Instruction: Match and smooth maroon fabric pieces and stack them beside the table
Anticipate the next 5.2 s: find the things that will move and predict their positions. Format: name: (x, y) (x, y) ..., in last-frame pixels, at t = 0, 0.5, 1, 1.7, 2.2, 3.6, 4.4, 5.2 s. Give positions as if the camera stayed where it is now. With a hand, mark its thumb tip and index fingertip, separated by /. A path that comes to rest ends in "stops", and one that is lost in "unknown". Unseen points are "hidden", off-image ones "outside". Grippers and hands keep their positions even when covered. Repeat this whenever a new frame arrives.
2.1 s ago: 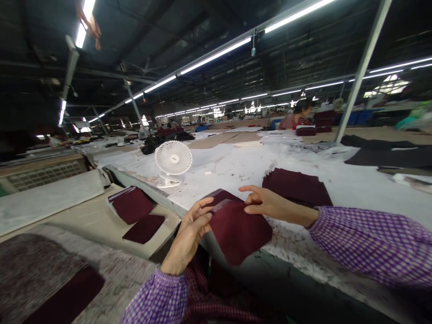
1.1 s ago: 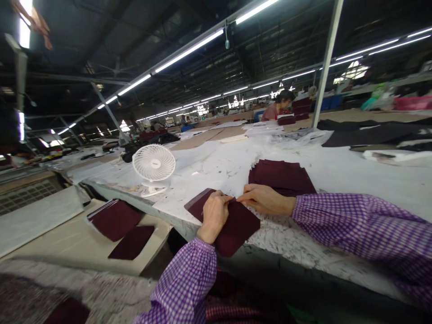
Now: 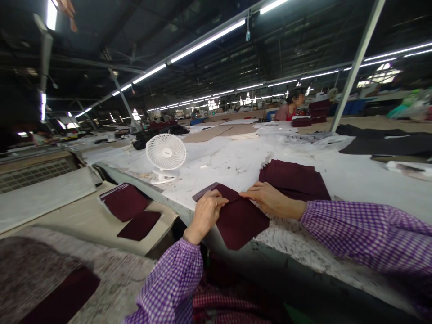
maroon fabric piece: (241, 222) (235, 225) (231, 226) (227, 215) (229, 221) (230, 220) (295, 183) (295, 183)
maroon fabric piece: (217, 193) (217, 193) (217, 193) (217, 193) (217, 193) (217, 193) (221, 202) (218, 202)
left hand: (223, 201)/(231, 203) (222, 203)/(228, 205) (210, 204)/(212, 202) (213, 205)/(216, 208) (213, 206)/(216, 208) (204, 207)/(208, 200) (207, 191)/(205, 187) (205, 191)/(205, 191)
right hand: (252, 198)/(239, 197) (247, 200)/(229, 202) (246, 198)/(224, 202) (234, 191)/(224, 195) (232, 203)/(221, 205) (228, 207)/(218, 196) (251, 175)/(246, 172) (218, 221)/(222, 218)

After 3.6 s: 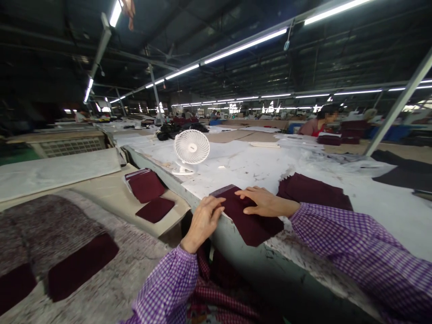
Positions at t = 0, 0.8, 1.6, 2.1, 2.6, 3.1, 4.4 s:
maroon fabric piece: (255, 221) (313, 198) stops
maroon fabric piece: (228, 195) (236, 204) (231, 203) (228, 195) (237, 202) (238, 200) (241, 217)
left hand: (222, 205)/(226, 199) (224, 190)/(222, 187) (222, 191)/(221, 191) (222, 184)/(220, 187) (232, 201)/(233, 197) (233, 204)/(233, 204) (228, 192)/(226, 185)
right hand: (245, 211)/(235, 198) (272, 183)/(267, 180) (234, 222)/(238, 220) (241, 208)/(240, 211) (243, 204)/(241, 206) (247, 188)/(247, 191) (256, 209)/(248, 178)

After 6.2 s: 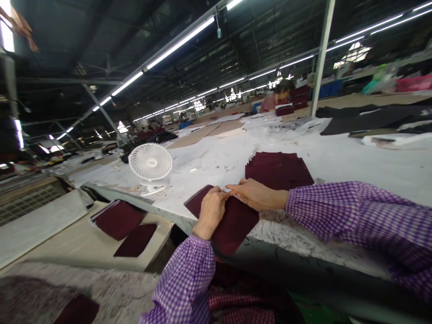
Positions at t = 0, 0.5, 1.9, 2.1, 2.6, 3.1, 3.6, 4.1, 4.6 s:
maroon fabric piece: (233, 223) (233, 224) (228, 228) (228, 226) (227, 231) (228, 228) (264, 171) (259, 174) (259, 174)
maroon fabric piece: (198, 202) (198, 202) (198, 202) (198, 202) (198, 202) (198, 202) (198, 202) (217, 225) (216, 225)
left hand: (227, 196)/(232, 198) (215, 206)/(221, 207) (203, 217)/(210, 217) (200, 217)/(206, 217) (199, 221)/(203, 224) (197, 219)/(201, 210) (206, 221)/(211, 219) (212, 201)/(207, 200) (217, 195)/(219, 193)
right hand: (236, 195)/(226, 190) (240, 196)/(226, 197) (230, 205)/(211, 212) (230, 206)/(209, 216) (227, 208)/(205, 219) (222, 214)/(217, 206) (256, 157)/(253, 152) (230, 230)/(224, 223) (230, 227)/(226, 221)

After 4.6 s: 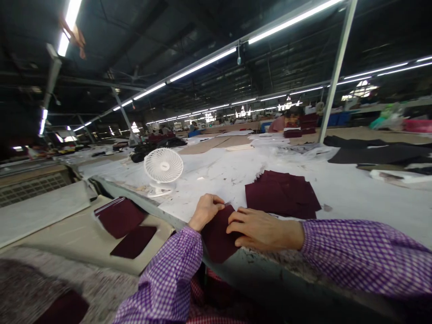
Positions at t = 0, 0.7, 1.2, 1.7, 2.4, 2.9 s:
maroon fabric piece: (220, 236) (229, 235) stops
left hand: (223, 206)/(225, 204) (226, 207)/(232, 212) (226, 208)/(233, 209) (208, 215)/(212, 219) (198, 216)/(202, 219) (196, 218)/(201, 221)
right hand: (235, 240)/(230, 233) (241, 214)/(237, 213) (238, 210)/(231, 208) (242, 212)/(228, 212) (229, 212)/(214, 216) (221, 213)/(206, 215)

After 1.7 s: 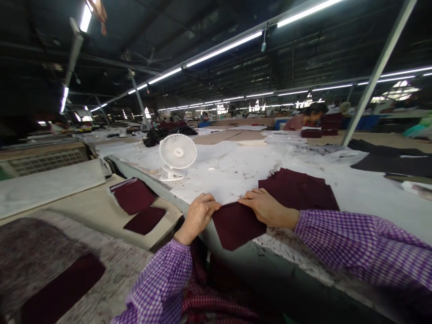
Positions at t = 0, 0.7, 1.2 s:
left hand: (220, 205)/(223, 209) (210, 205)/(214, 208) (208, 206)/(212, 210)
right hand: (254, 207)/(238, 204) (241, 205)/(224, 207) (233, 205)/(217, 205)

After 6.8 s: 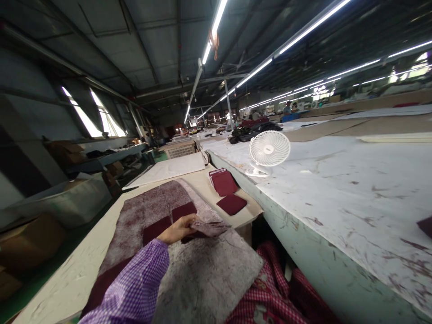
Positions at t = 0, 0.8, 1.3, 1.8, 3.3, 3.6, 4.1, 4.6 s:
bundle of maroon fabric pieces with gray edges: (209, 228) (235, 196) (343, 210) (348, 212) (349, 210) (349, 208) (335, 208) (362, 205)
maroon fabric piece: hidden hidden hidden hidden (386, 197) (414, 179) outside (368, 252)
left hand: (200, 231)/(199, 227) (217, 187)/(217, 180) (322, 200)/(314, 191) (319, 242)/(324, 221) (322, 229)/(330, 229) (314, 209)/(322, 211) (319, 235)/(325, 224) (310, 206)/(331, 217)

